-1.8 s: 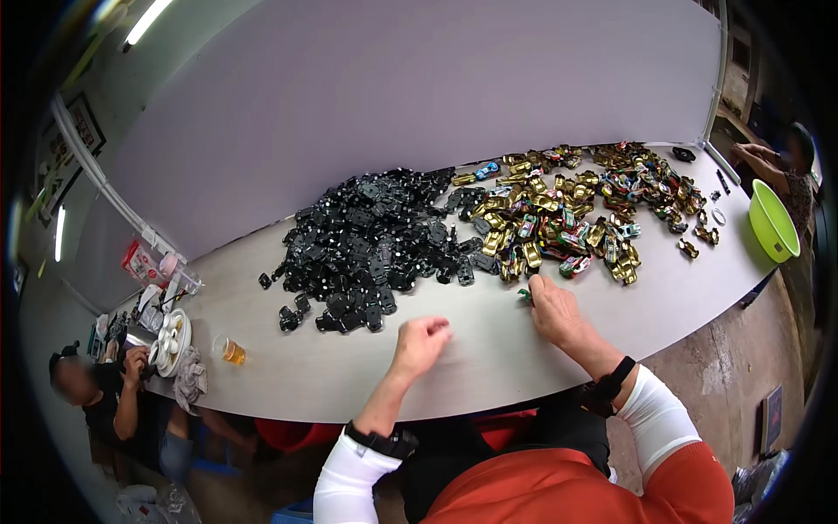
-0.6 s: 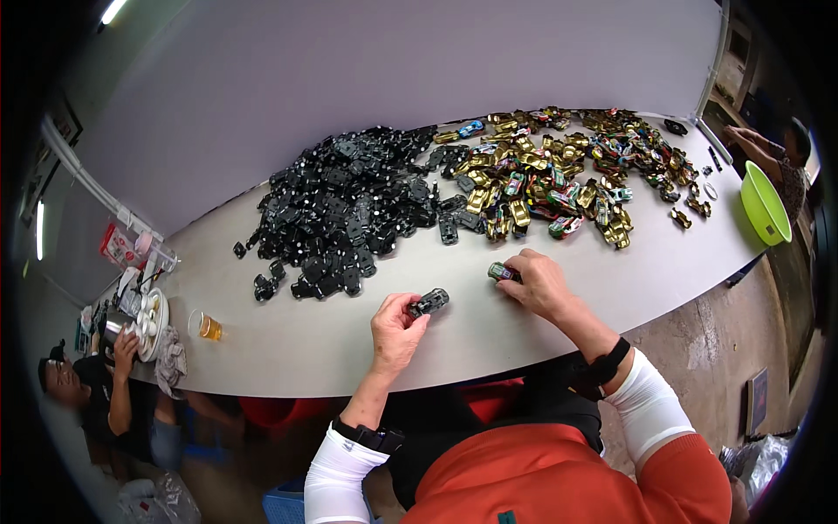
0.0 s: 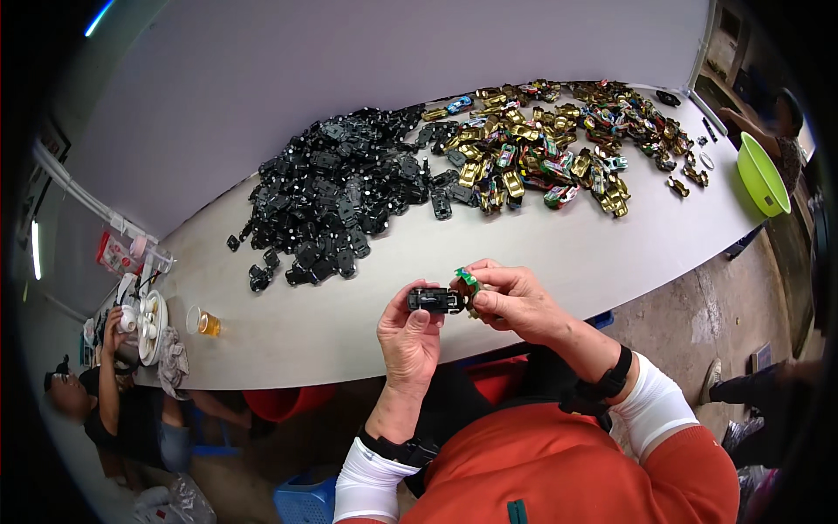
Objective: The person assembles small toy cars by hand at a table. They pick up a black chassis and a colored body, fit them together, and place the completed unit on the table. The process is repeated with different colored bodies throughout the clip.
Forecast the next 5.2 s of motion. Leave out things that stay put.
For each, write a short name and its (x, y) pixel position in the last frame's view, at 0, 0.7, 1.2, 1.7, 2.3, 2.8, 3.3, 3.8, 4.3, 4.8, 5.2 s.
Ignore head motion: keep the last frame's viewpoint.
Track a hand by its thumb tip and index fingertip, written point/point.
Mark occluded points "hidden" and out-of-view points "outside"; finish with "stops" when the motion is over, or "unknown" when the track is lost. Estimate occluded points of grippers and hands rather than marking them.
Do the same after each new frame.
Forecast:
green and gold toy car body: (469, 286) (468, 295) (461, 317) (464, 324) (469, 339) (461, 313) (466, 314) (468, 312) (460, 300) (480, 329) (473, 326)
black toy car chassis: (433, 300) (443, 308) (448, 314) (453, 324) (471, 345) (452, 321) (460, 320) (462, 318) (460, 315) (474, 336) (469, 331)
small black-handled screwdriver: hidden (498, 301) hidden hidden (489, 322) (490, 323) (499, 314) (496, 314) (506, 314) (502, 317) (500, 319)
left hand: (427, 312)/(419, 282) (439, 316)/(435, 288) (460, 332)/(449, 297) (474, 338)/(462, 309) (471, 339)/(460, 327) (451, 319)/(450, 308) (463, 318)/(460, 311) (465, 312)/(462, 306) (465, 309)/(471, 302) (479, 339)/(486, 332) (478, 334)/(484, 331)
right hand: (476, 293)/(459, 289) (472, 315)/(468, 291) (475, 332)/(453, 297) (480, 340)/(454, 303) (475, 344)/(477, 336) (492, 325)/(478, 318) (487, 319)/(485, 321) (491, 316)/(488, 320) (505, 316)/(501, 319) (500, 334)/(495, 335) (493, 327)/(490, 331)

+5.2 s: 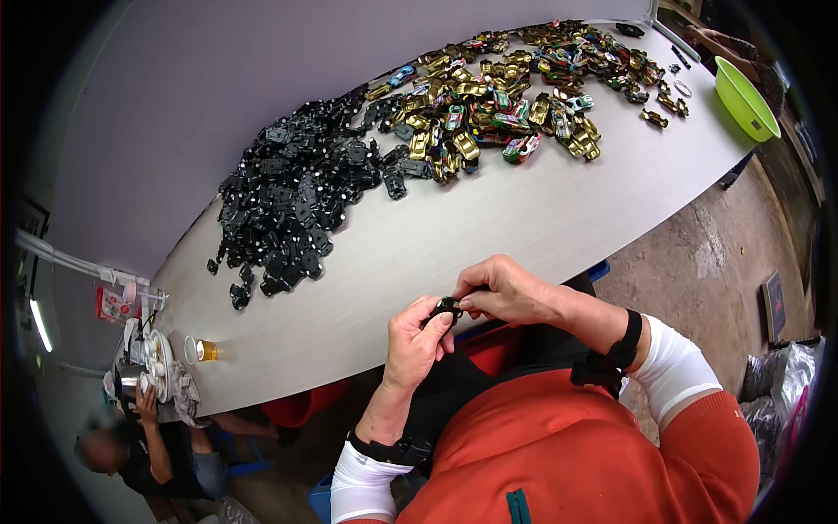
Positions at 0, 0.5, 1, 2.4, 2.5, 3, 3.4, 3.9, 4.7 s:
black toy car chassis: (394, 185) (394, 185) (394, 185) (404, 271) (401, 272) (389, 275) (403, 282) stops
multicolored and gold toy car body: hidden hidden (442, 168) (442, 168) (442, 168) (447, 172) (440, 212) (449, 206) (447, 219)
small black-handled screwdriver: (471, 295) (471, 297) (486, 211) hidden hidden hidden hidden hidden hidden
left hand: (451, 314)/(458, 309) (454, 315)/(462, 309) (490, 336)/(479, 320) (407, 273)/(395, 255) (406, 273)/(392, 256) (369, 276)/(377, 252) (387, 281)/(396, 259) (388, 282)/(395, 260) (381, 284)/(390, 261)
right hand: (465, 305)/(463, 309) (468, 299)/(467, 307) (474, 218)/(476, 211) (413, 235)/(422, 234) (424, 217)/(432, 216) (456, 183)/(461, 180) (462, 208)/(475, 218) (463, 199)/(475, 200) (471, 207)/(446, 208)

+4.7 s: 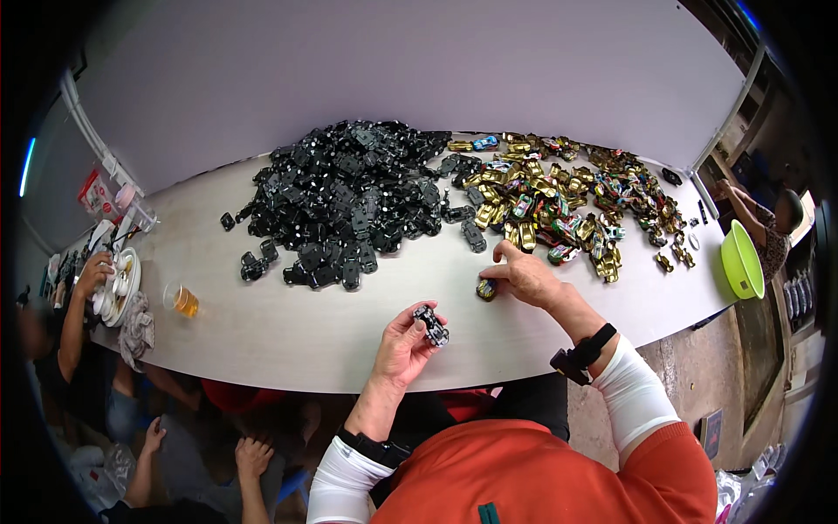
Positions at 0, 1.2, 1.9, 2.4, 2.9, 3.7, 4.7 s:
black toy car chassis: (431, 326) (434, 326) (453, 332) (457, 344) (437, 332) (440, 327) (450, 346)
multicolored and gold toy car body: (486, 287) (455, 317) (463, 330) (467, 341) (448, 325) (456, 322) (464, 338)
small black-handled screwdriver: hidden (476, 320) hidden hidden hidden (473, 332) (477, 338)
left hand: (421, 322)/(432, 304) (435, 334)/(433, 308) (460, 346)/(454, 321) (467, 356)/(464, 332) (431, 324)/(431, 321) (441, 321)/(438, 319) (453, 349)/(459, 340)
right hand: (505, 284)/(485, 276) (458, 333)/(457, 313) (468, 347)/(462, 314) (472, 357)/(469, 329) (474, 328)/(470, 320) (471, 333)/(466, 334) (480, 340)/(471, 339)

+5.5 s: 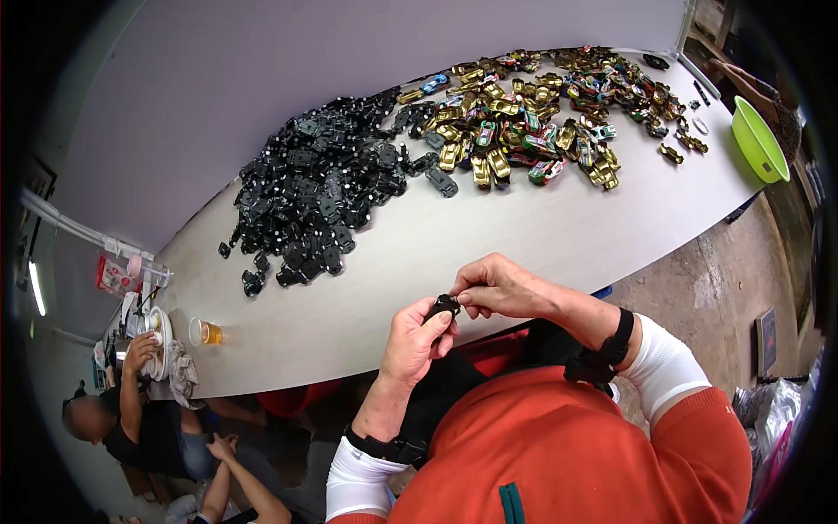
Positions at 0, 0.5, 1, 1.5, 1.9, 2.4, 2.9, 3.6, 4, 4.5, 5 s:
black toy car chassis: (441, 310) (482, 361) hidden hidden hidden hidden hidden hidden hidden hidden hidden
multicolored and gold toy car body: (445, 304) (487, 358) hidden hidden hidden hidden hidden hidden hidden hidden hidden
black toy car chassis: (441, 181) (441, 181) (441, 181) (428, 225) (432, 253) (423, 273) (427, 276) (422, 277) (421, 279) (411, 274) (414, 278)
blue and gold toy car body: (499, 164) (499, 164) (499, 164) (499, 164) (499, 164) (495, 171) (476, 225) (465, 243) (465, 243) (448, 251) (440, 266)
small black-handled screwdriver: (462, 296) (505, 263) (482, 250) (459, 236) (473, 261) (492, 239) (509, 217) hidden hidden (470, 247) (463, 263)
left hand: (448, 310)/(455, 309) (484, 366)/(490, 365) (485, 379)/(484, 360) (413, 256)/(418, 239) (422, 257)/(429, 240) (416, 277)/(421, 261) (423, 280)/(429, 262) (418, 280)/(428, 260) (415, 278)/(426, 260) (408, 280)/(414, 259) (416, 283)/(416, 262)
right hand: (461, 299)/(459, 305) (493, 246)/(486, 252) (451, 199)/(460, 178) (445, 220)/(435, 225) (449, 245)/(447, 255) (505, 193)/(508, 183) (485, 198)/(491, 207) (485, 216)/(491, 211) (482, 231)/(456, 222) (448, 263)/(453, 255) (446, 284)/(450, 266)

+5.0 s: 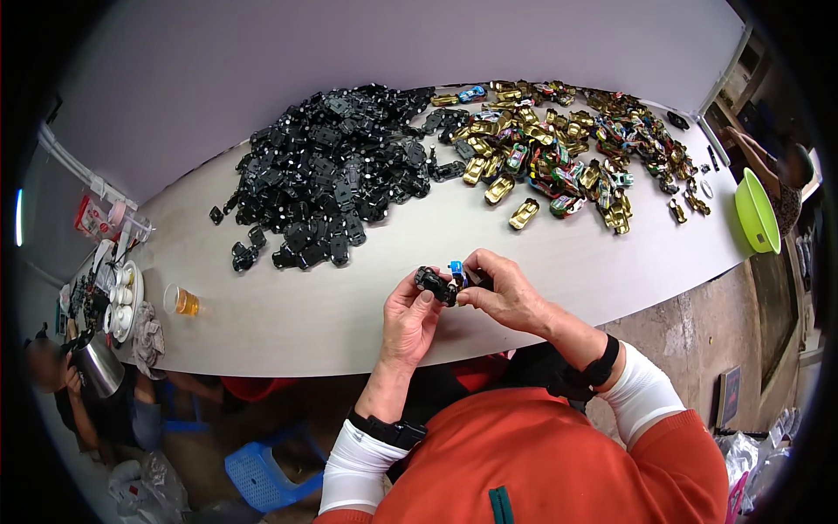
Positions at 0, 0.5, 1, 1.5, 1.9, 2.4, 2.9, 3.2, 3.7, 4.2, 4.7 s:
black toy car chassis: (435, 286) (443, 287) (460, 293) (461, 298) (452, 293) (464, 298) (466, 309) (466, 315) (439, 294) (451, 297) (453, 294)
blue and gold toy car body: (457, 278) (454, 286) (464, 290) (467, 294) (469, 299) (466, 294) (469, 305) (462, 305) (455, 293) (469, 294) (468, 289)
small black-handled screwdriver: (481, 279) (481, 294) (494, 298) (502, 303) hidden hidden hidden (502, 300) (486, 297) (488, 301) hidden
left hand: (431, 291)/(433, 269) (449, 301)/(445, 273) (462, 310)/(458, 276) (467, 315)/(457, 280) (457, 311)/(452, 274) (461, 311)/(455, 274) (467, 317)/(462, 283) (474, 316)/(467, 292) (435, 287)/(444, 281) (454, 291)/(453, 286) (458, 286)/(454, 284)
right hand: (460, 297)/(467, 280) (461, 305)/(454, 272) (473, 309)/(462, 279) (479, 320)/(469, 276) (480, 318)/(462, 280) (482, 314)/(464, 282) (482, 322)/(466, 287) (480, 312)/(473, 281) (487, 299)/(477, 299) (480, 300)/(477, 302) (482, 293)/(477, 297)

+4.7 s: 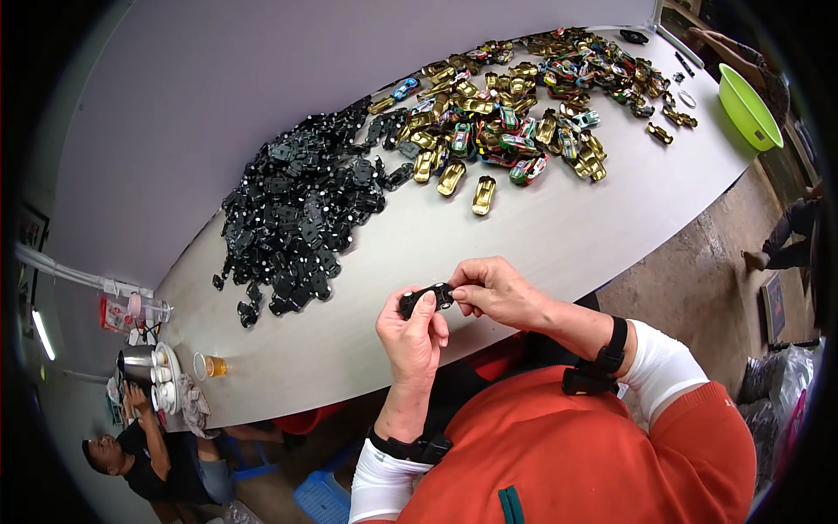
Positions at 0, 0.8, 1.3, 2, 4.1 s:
black toy car chassis: (424, 301) (448, 337) (451, 330) hidden hidden
blue and gold toy car body: (439, 292) (455, 329) (456, 321) hidden hidden
blue and gold toy car body: (483, 195) (483, 195) (483, 195) (483, 195) (479, 237)
left hand: (425, 293)/(423, 291) (459, 339)/(467, 330) (458, 334)/(466, 329) (491, 349)/(487, 344) (402, 316)/(413, 296)
right hand: (454, 293)/(450, 298) (468, 331)/(465, 330) (470, 318)/(468, 325) (512, 231)/(509, 219) (491, 240)/(478, 224)

